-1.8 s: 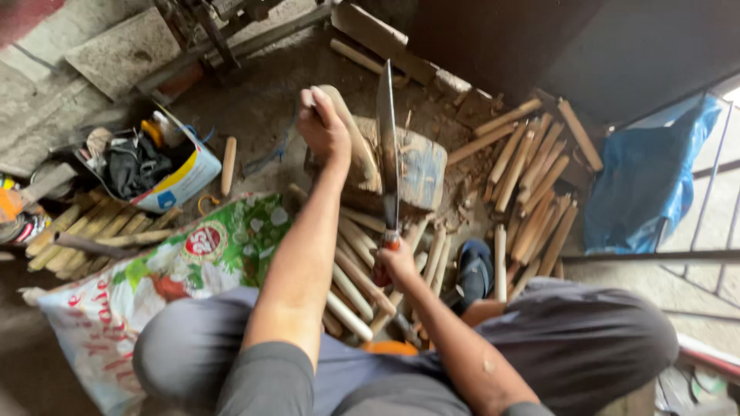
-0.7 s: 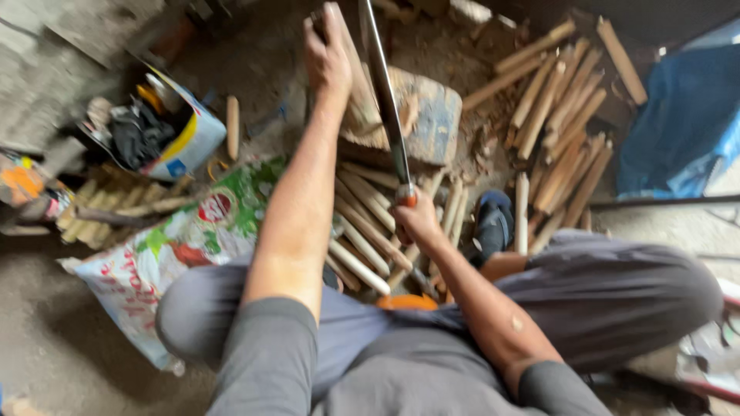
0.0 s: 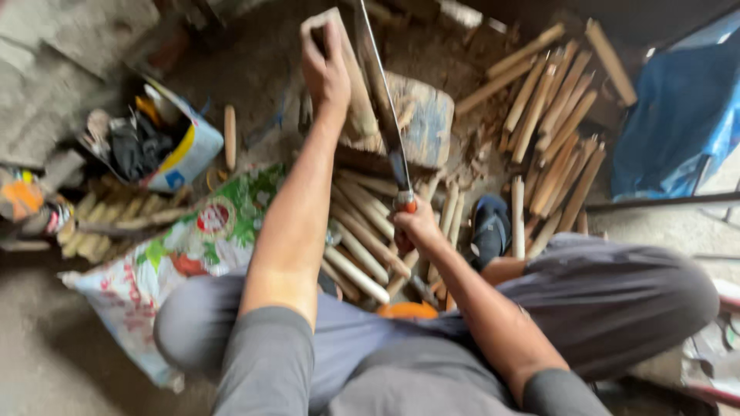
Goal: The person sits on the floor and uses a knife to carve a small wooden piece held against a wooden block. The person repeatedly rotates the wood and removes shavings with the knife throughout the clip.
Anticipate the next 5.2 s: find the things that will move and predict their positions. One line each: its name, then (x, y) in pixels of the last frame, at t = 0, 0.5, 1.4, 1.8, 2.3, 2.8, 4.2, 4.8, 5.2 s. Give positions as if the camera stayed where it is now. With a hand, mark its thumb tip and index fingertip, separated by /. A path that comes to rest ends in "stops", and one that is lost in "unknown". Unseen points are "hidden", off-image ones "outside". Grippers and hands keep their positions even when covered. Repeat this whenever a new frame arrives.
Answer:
large knife with orange handle: (388, 121) (401, 93) (484, 108) (413, 84) (401, 103) (381, 111) (476, 57) (478, 63) (417, 85)
thick forked wooden piece: (349, 75) (363, 91) (360, 89) (362, 101) (354, 75) (353, 84) (356, 69) (355, 69) (356, 78)
left hand: (331, 27)/(324, 16) (331, 17)/(335, 18) (335, 22)/(337, 22) (327, 15)/(330, 25) (318, 22)/(318, 25) (329, 24)/(330, 24) (325, 17)/(317, 0) (322, 17)/(325, 20) (320, 20)/(319, 10)
right hand: (394, 217)/(398, 209) (405, 188)/(411, 182) (416, 165)/(416, 153) (412, 171)/(422, 160) (394, 199)/(396, 204) (390, 192)/(397, 190) (425, 150)/(433, 157) (414, 149)/(424, 162) (413, 177)/(421, 176)

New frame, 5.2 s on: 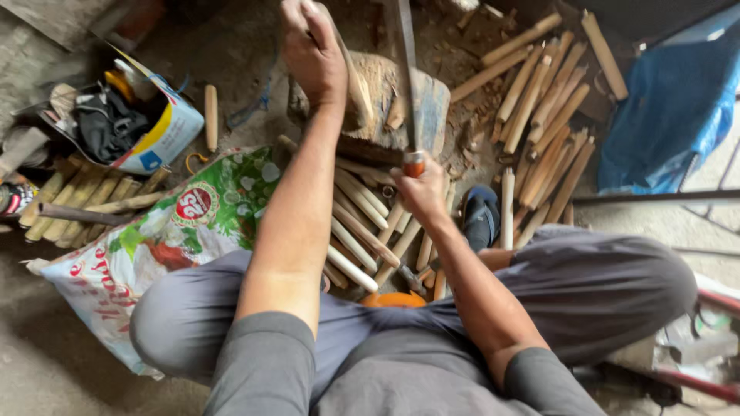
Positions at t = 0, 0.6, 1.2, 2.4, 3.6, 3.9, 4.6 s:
large knife with orange handle: (408, 81) (383, 110) (363, 69) (325, 83) stops
thick forked wooden piece: (347, 72) (347, 75) (284, 71) (360, 126) (316, 102) (318, 104) (319, 98)
left hand: (310, 9)/outside (348, 31)/(293, 14) (292, 78)/(285, 83) (343, 173)/(352, 123) (293, 121)/(290, 102) (316, 139)/(306, 95) (340, 149)/(333, 122)
right hand: (401, 174)/(410, 174) (388, 185)/(398, 176) (378, 140)/(389, 120) (385, 116)/(384, 67) (364, 149)/(360, 121) (349, 166)/(351, 120) (361, 167)/(356, 146)

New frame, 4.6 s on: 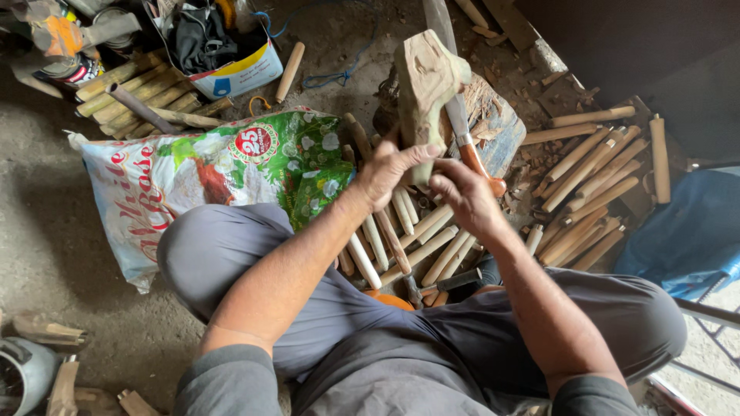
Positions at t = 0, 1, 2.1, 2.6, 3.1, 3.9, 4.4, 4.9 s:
large knife with orange handle: (456, 102) (490, 120) outside (472, 127) outside (474, 123) (500, 119) (578, 131)
thick forked wooden piece: (425, 102) (426, 86) (448, 86) (438, 89) (438, 83) (442, 88) (427, 86) (439, 84)
left hand: (429, 156)/(422, 128) (423, 46)/(407, 32) (476, 18)/(454, 24) (439, 9)/(421, 9) (419, 2)/(409, 8) (457, 58)/(447, 53) (423, 26)/(417, 35) (439, 31)/(434, 32)
right hand: (434, 180)/(435, 158) (456, 196)/(467, 192) (510, 188)/(526, 185) (436, 204)/(448, 200) (571, 186)/(568, 189) (427, 205)/(438, 203) (452, 204)/(462, 206) (496, 194)/(508, 200)

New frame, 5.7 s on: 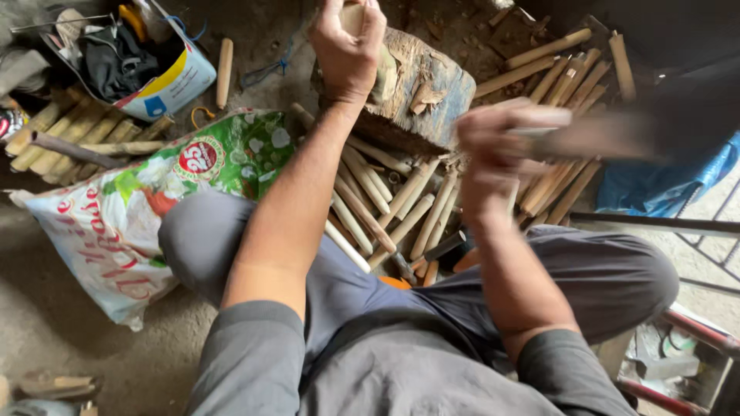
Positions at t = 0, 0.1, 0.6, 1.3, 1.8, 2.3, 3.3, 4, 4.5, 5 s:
large knife with orange handle: (619, 134) (405, 76) (659, 123) (660, 145) (405, 75) (702, 117) (602, 72) (403, 71) (396, 92) (586, 72)
thick forked wooden piece: (372, 55) (369, 44) (381, 59) (380, 54) (372, 42) (376, 56) (386, 55) (376, 29) (373, 37) (370, 45)
left hand: outside outside (390, 13)/(378, 11) (386, 6)/(382, 9) outside (385, 12)/outside outside outside unknown
right hand: (456, 121)/(461, 115) (407, 150)/(411, 141) (522, 147)/(499, 143) (471, 119)/(471, 120) (393, 163)/(404, 156) (518, 108)/(519, 108) (520, 130)/(522, 127) (398, 165)/(409, 160) (388, 160)/(391, 156) (453, 116)/(463, 121)

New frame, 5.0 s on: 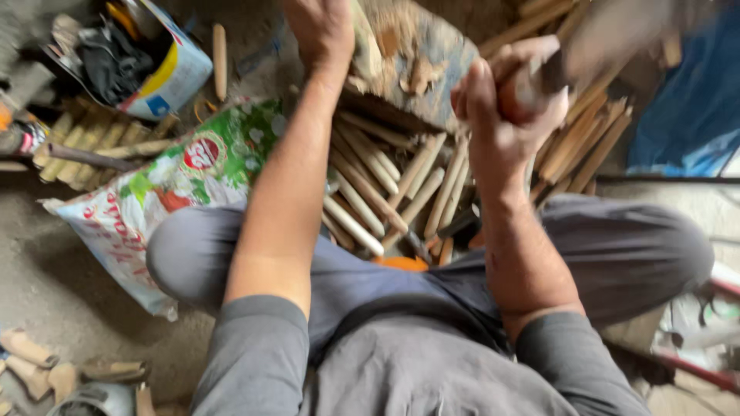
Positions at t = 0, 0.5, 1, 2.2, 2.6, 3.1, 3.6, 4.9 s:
large knife with orange handle: (601, 40) (420, 63) (428, 49) (413, 77) outside (454, 48) (409, 63) (400, 85)
thick forked wooden piece: (361, 35) (358, 44) (378, 49) (381, 45) (380, 30) (375, 49) (382, 3) (373, 39)
right hand: (454, 103)/(465, 108) (407, 153)/(416, 147) (410, 141)/(420, 138) (398, 169)/(403, 160) (493, 122)/(504, 124) (439, 148)/(442, 138) (388, 170)/(394, 163) (398, 160)/(398, 143)

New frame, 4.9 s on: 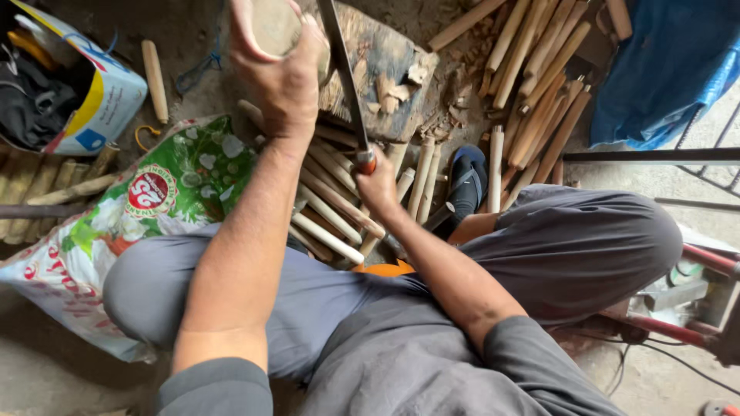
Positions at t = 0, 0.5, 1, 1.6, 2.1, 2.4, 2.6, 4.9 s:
large knife with orange handle: (345, 75) (612, 73) (376, 65) (372, 54) (371, 69) (499, 41) (385, 75) (377, 48)
thick forked wooden piece: (295, 40) (292, 37) (287, 30) (291, 18) (310, 34) (307, 7) (317, 21) (300, 24)
left hand: (299, 20)/(269, 0) (305, 14)/(253, 0) (288, 4)/outside (296, 16)/outside (336, 3)/outside outside outside (311, 9)/outside
right hand: (359, 156)/(356, 139) (402, 113)/(408, 102) (374, 160)/(379, 144) (375, 150)/(384, 142) (358, 149)/(368, 139) (432, 118)/(448, 127) (387, 134)/(382, 135) (386, 160)/(389, 144)

